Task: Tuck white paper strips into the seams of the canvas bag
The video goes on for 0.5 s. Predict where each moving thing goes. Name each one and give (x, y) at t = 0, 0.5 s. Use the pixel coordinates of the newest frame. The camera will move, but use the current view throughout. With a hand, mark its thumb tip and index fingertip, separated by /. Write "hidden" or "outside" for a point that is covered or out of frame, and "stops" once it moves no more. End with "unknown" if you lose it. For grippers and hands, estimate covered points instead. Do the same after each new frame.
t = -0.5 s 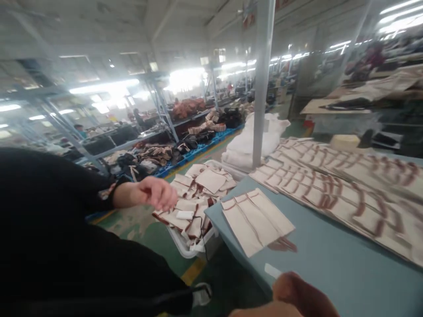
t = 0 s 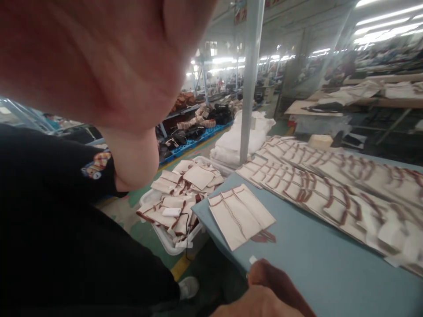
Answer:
left hand: (315, 304)/(305, 300) outside
right hand: (251, 273)/(257, 293) (304, 309)/outside

